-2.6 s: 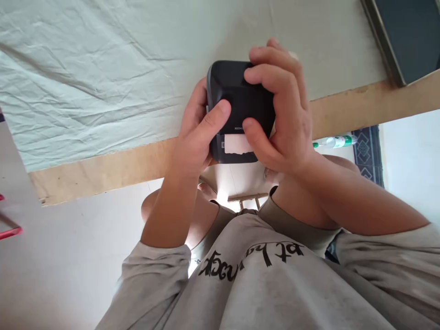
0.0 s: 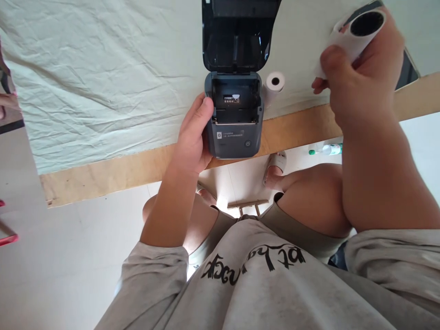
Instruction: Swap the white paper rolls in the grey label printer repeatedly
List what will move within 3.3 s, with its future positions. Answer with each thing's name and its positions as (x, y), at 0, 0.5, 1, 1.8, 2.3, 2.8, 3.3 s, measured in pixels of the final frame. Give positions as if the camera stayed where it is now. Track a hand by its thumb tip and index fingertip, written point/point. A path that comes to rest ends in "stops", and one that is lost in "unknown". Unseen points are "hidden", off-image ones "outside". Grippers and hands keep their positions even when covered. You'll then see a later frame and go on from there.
white paper roll with wide black core: (349, 43) (318, 69) (321, 66) (321, 66) (321, 66) hidden hidden
white paper roll with narrow core: (272, 89) (272, 89) (275, 96) (270, 90) (239, 109) (241, 118) (241, 119)
left hand: (209, 94)/(232, 94) (210, 97)/(233, 93) (210, 96)/(230, 90) (215, 98)/(231, 94) (215, 100)/(235, 97) (242, 130)/(229, 92) (243, 135)/(230, 94)
right hand: (326, 60)/(330, 51) (309, 91)/(323, 37) (279, 109)/(261, 87) (281, 107)/(277, 80) (256, 110)/(252, 113) (286, 105)/(290, 78) (305, 81)/(316, 20)

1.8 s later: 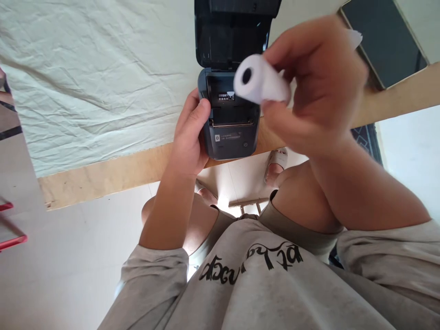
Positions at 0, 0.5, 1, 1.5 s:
white paper roll with narrow core: (261, 82) (232, 106) (234, 114) (234, 116)
left hand: (206, 95)/(221, 90) (206, 96)/(226, 92) (235, 128)/(221, 88) (236, 133)/(222, 89)
right hand: (275, 101)/(269, 71) (249, 106)/(245, 109) (280, 99)/(283, 69) (300, 72)/(311, 2)

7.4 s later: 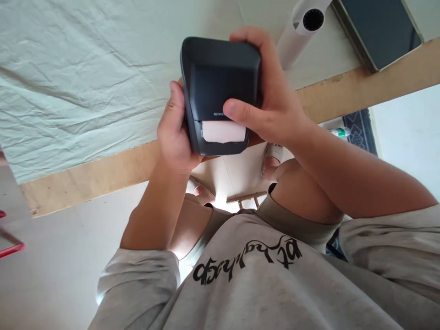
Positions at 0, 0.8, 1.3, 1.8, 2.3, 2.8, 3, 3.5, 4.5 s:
grey label printer: (220, 96) (226, 98) (215, 96) (205, 94) (195, 93) (203, 99) stops
white paper roll with wide black core: (300, 35) (300, 35) (300, 35) (300, 35) (300, 35) (301, 33) (301, 35) (283, 57) (318, 15)
white paper roll with narrow core: hidden hidden (237, 97) (253, 79) (261, 62) (244, 78) stops
left hand: (171, 74)/(216, 80) (185, 70)/(225, 76) unknown
right hand: (227, 110)/(229, 44) (246, 99)/(247, 32) (255, 80)/(243, 73) (264, 89)/(248, 65) (244, 80)/(253, 69) (296, 54)/(303, 16) (296, 53)/(317, 3) (272, 81)/(271, 49) (318, 35)/outside

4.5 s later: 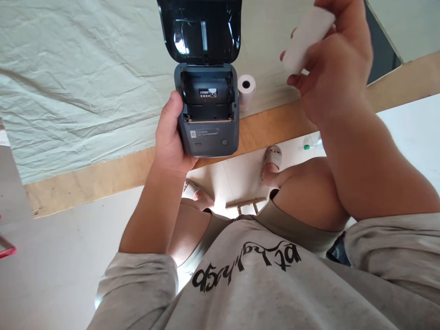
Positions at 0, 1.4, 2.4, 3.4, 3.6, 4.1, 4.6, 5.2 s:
grey label printer: (208, 109) (205, 113) hidden (203, 116) (206, 122) (208, 127) (201, 122) (214, 129)
white paper roll with wide black core: (307, 40) (205, 108) hidden hidden hidden hidden (207, 124) (219, 126)
left hand: (177, 90)/(208, 90) (173, 103)/(193, 90) unknown
right hand: (308, 56)/(310, 10) (220, 104)/(218, 113) (257, 95)/(250, 81) (237, 129)/(236, 71) (231, 139)/(228, 80) (232, 142)/(225, 90) (240, 88)/(247, 62) (233, 113)/(227, 110)

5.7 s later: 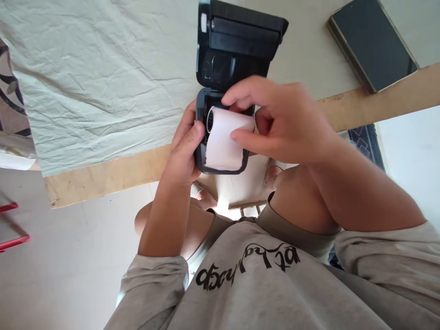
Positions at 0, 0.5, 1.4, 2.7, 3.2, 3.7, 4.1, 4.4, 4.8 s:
grey label printer: (223, 129) (209, 123) (212, 121) (212, 123) (214, 122) (221, 123) (219, 124) (219, 125) (223, 126)
white paper roll with wide black core: (230, 126) (308, 45) (292, 62) stops
white paper roll with narrow core: (253, 91) (253, 91) (251, 94) (256, 98) (266, 68) (230, 98) (224, 120) (222, 125) (226, 128)
left hand: (196, 116)/(213, 101) (156, 109)/(199, 100) (172, 105)/(202, 94) (175, 107)/(198, 102) (181, 108)/(201, 99) (199, 111)/(206, 97) (199, 117)/(207, 99) (222, 134)/(212, 103) (223, 143)/(212, 102)
right hand: (239, 138)/(228, 113) (291, 58)/(299, 54) (249, 109)/(247, 92) (257, 113)/(241, 87) (261, 92)/(267, 44) (242, 111)/(224, 99) (234, 122)/(230, 126) (228, 149)/(231, 139) (276, 91)/(284, 28)

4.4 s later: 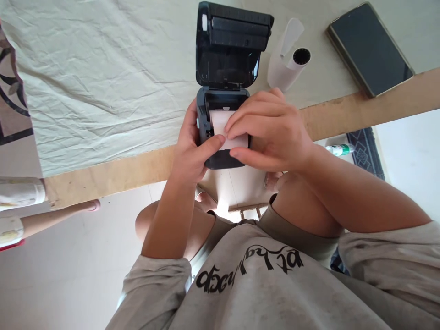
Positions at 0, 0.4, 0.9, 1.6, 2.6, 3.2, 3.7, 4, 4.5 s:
white paper roll with wide black core: (291, 69) (291, 69) (291, 69) (291, 69) (291, 69) (291, 69) (291, 69) (291, 69) (289, 78)
white paper roll with narrow core: (228, 126) (231, 129) hidden hidden (236, 122) (253, 113) (361, 44) (333, 61) (317, 75)
left hand: (227, 135)/(217, 105) (227, 144)/(216, 104) (222, 130)/(219, 115) (183, 107)/(218, 113) (210, 114)/(226, 108) (204, 112)/(220, 98) stops
right hand: (232, 149)/(235, 140) (281, 93)/(289, 35) (234, 138)/(234, 88) (244, 129)/(239, 82) (254, 103)/(250, 102) (266, 118)/(251, 100) (327, 68)/(347, 43) (315, 84)/(339, 37) (288, 96)/(292, 59)

